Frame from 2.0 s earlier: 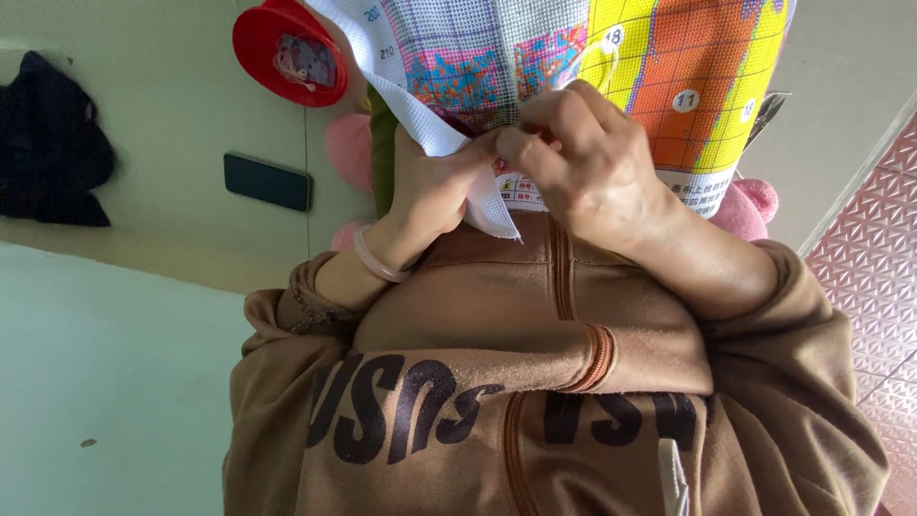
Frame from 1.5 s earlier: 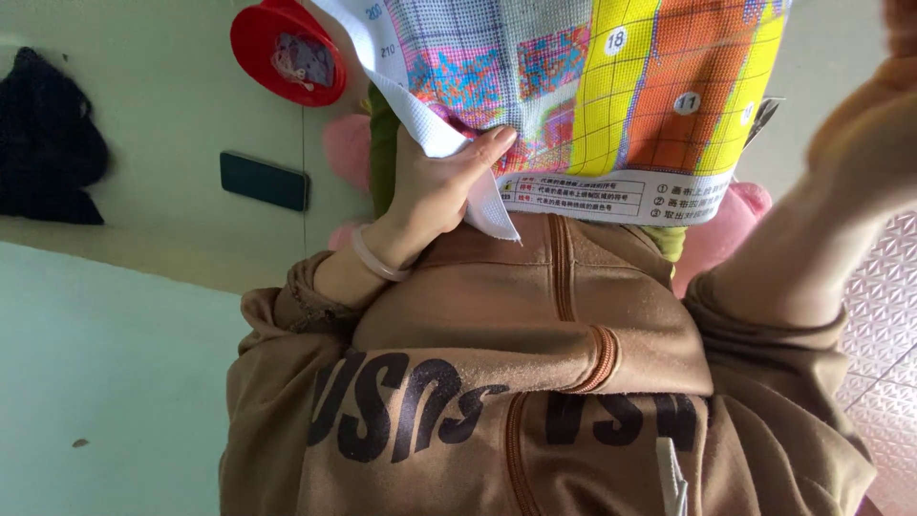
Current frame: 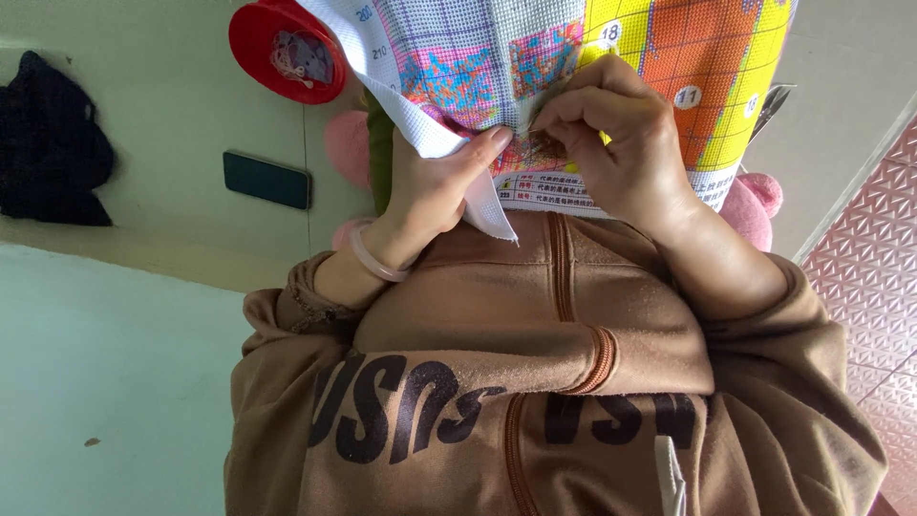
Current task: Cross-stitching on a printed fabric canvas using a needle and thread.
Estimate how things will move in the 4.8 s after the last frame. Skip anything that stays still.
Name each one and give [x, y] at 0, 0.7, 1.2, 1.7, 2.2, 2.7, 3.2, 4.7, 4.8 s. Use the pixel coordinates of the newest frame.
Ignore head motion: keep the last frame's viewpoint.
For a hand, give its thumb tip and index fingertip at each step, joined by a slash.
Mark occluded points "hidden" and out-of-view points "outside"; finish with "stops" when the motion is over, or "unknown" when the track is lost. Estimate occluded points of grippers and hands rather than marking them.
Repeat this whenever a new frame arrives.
needle with thread: [527, 135] [508, 136] [674, 97] [534, 143] [522, 135] [523, 134] [526, 138] hidden hidden
left hand: [465, 175]/[502, 133] [487, 150]/[491, 136] [457, 180]/[501, 135] [470, 166]/[498, 130] [470, 177]/[500, 129] [483, 162]/[502, 131] [464, 174]/[501, 137] [490, 154]/[501, 127] [481, 153]/[505, 126]
right hand: [552, 114]/[542, 125] [533, 133]/[521, 123] [850, 8]/[760, 37] [561, 150]/[548, 145] [554, 134]/[536, 127] [547, 126]/[542, 125] [548, 120]/[538, 128] unknown

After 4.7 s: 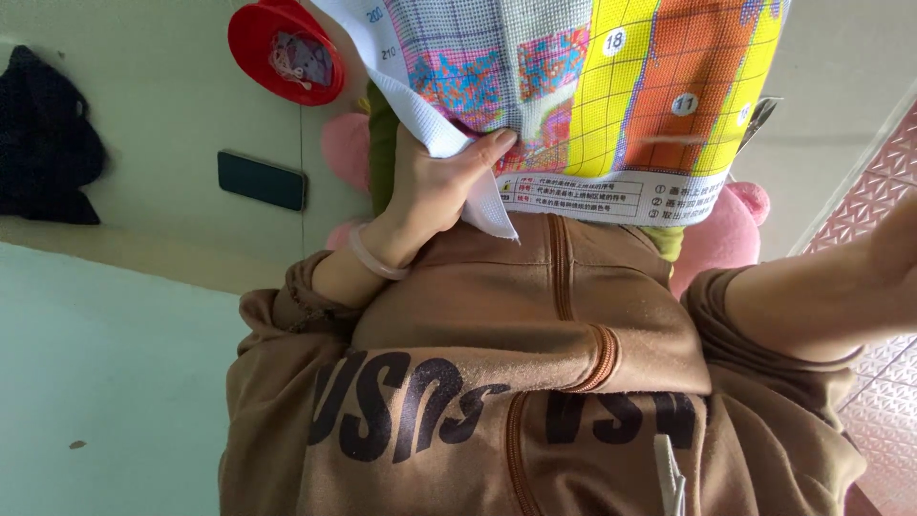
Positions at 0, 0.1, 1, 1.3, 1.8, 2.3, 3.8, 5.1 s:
needle with thread: hidden hidden [524, 138] [525, 142] [509, 142] hidden [527, 140] [749, 161]
left hand: [489, 162]/[500, 136] [480, 162]/[505, 136] [502, 147]/[495, 135] [493, 149]/[481, 123] [511, 135]/[492, 126] [493, 146]/[486, 126] [466, 159]/[501, 133] [507, 145]/[481, 128]

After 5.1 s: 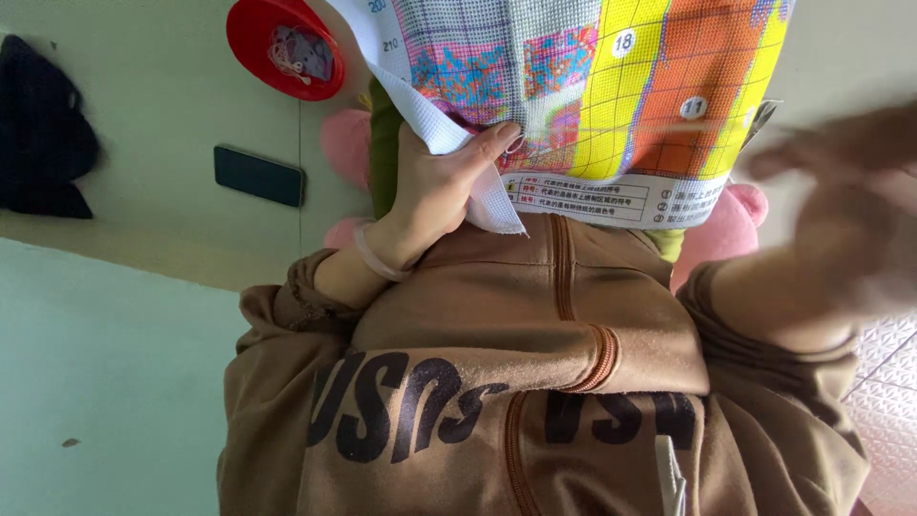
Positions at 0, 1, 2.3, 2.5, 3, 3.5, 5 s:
needle with thread: [751, 161] [530, 135] [531, 135] [502, 140] [524, 137] [546, 134] [530, 134]
left hand: [511, 143]/[485, 125] [510, 132]/[491, 117] [487, 152]/[505, 129] [515, 136]/[483, 103] [507, 140]/[478, 107] [505, 123]/[476, 139] [510, 130]/[467, 153]
right hand: [791, 177]/[794, 180] [558, 143]/[547, 132] [551, 118]/[545, 126] [529, 131]/[521, 117] [730, 174]/[631, 178] [574, 133]/[567, 131] [555, 117]/[544, 124]

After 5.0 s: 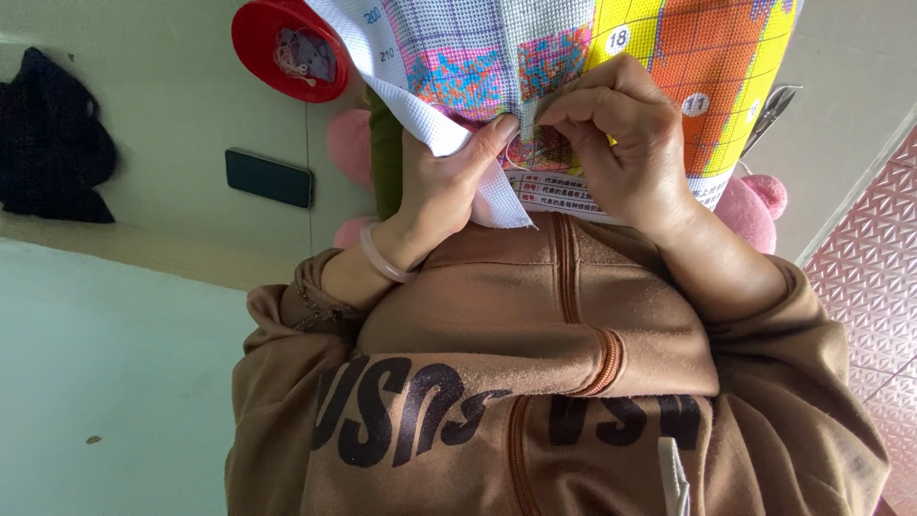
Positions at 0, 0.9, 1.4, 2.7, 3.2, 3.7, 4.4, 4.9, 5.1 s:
printed cross-stitch canvas: [570, 86] [572, 78] [570, 80] [570, 78] [566, 81] [565, 85] [567, 82] [599, 63] [636, 61]
needle with thread: [530, 125] [558, 100] [633, 327] [529, 113] [529, 116] [523, 121] [550, 140] [567, 153] [612, 151]
left hand: [510, 121]/[467, 146] [504, 135]/[495, 116] [503, 108]/[470, 143] [506, 112]/[483, 117] [504, 111]/[481, 101] [504, 114]/[465, 143] [498, 127]/[451, 164] [530, 106]/[476, 71] [548, 106]/[538, 126]
right hand: [555, 107]/[544, 114] [612, 98]/[575, 99] [618, 274]/[702, 206] [562, 98]/[542, 102] [556, 98]/[539, 105] [550, 100]/[537, 111] [504, 124]/[494, 122] [589, 159]/[581, 161] [652, 151]/[636, 149]

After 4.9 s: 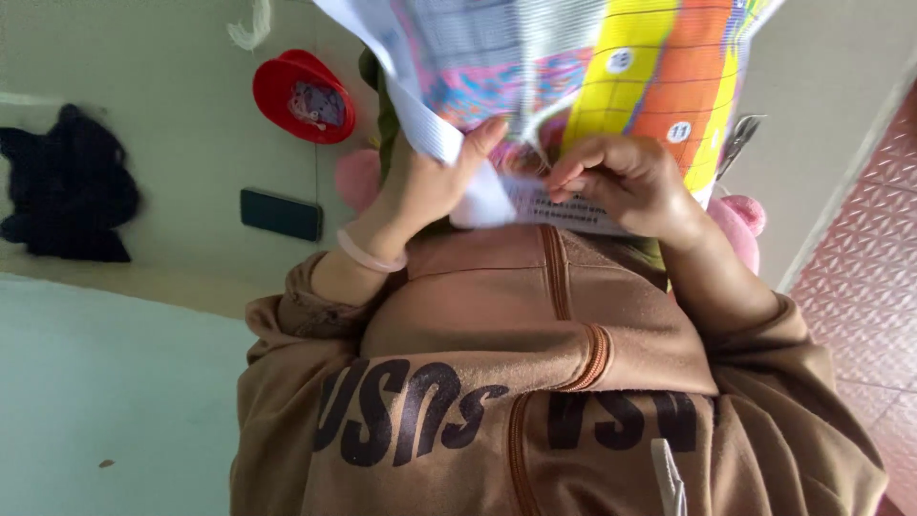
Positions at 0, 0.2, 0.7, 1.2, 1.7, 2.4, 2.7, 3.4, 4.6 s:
printed cross-stitch canvas: [566, 97] [595, 94] [579, 94] [571, 102] [542, 105] [545, 119] stops
needle with thread: [545, 175] [582, 170] [633, 231] [670, 335] [599, 254] [517, 161] stops
left hand: [509, 135]/[461, 108] [523, 134]/[517, 152] [515, 135]/[498, 121] [517, 128]/[499, 117] [461, 184]/[469, 164] [460, 179]/[489, 156] [452, 182]/[482, 165] [458, 181]/[483, 163] [474, 179]/[488, 158]
right hand: [565, 179]/[557, 182] [616, 169]/[603, 168] [679, 268]/[676, 279] [726, 299]/[714, 311] [549, 99]/[554, 104] [541, 155]/[531, 152] [542, 168]/[524, 157] [533, 165]/[527, 156] [525, 154]/[525, 161]

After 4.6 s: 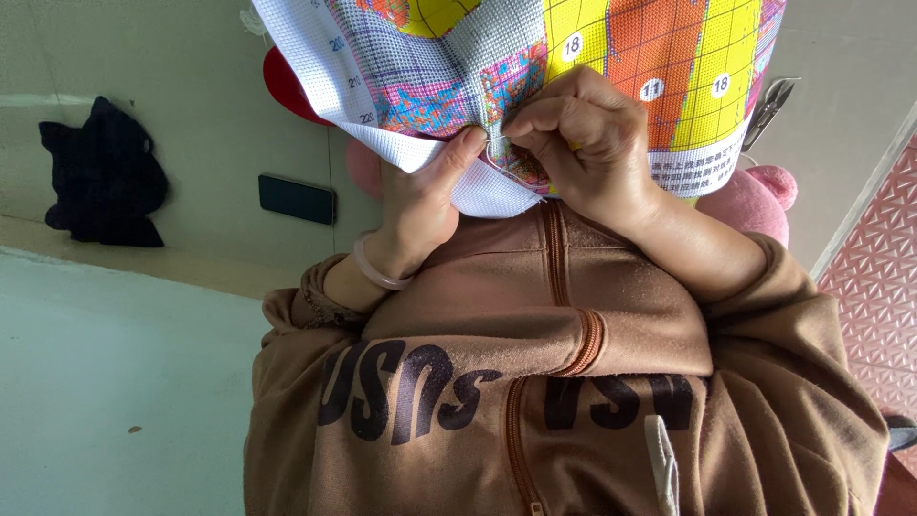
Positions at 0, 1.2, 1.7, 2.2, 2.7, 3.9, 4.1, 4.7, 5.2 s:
needle with thread: [500, 133] hidden [494, 129] [491, 128] [495, 128] [802, 38] [702, 68] [494, 130] [489, 124]
left hand: [469, 154]/[480, 131] [478, 128]/[459, 111] [467, 149]/[477, 130] [466, 149]/[477, 129] [470, 144]/[477, 123] [464, 131]/[453, 103] [469, 130]/[447, 101] [459, 146]/[472, 128] [457, 149]/[475, 129]
right hand: [512, 123]/[512, 131] [911, 195]/[869, 163] [526, 122]/[508, 122] [530, 130]/[504, 126] [523, 107]/[506, 118] outside/[860, 119] [856, 289]/[806, 304] [524, 126]/[508, 123] [529, 128]/[500, 123]

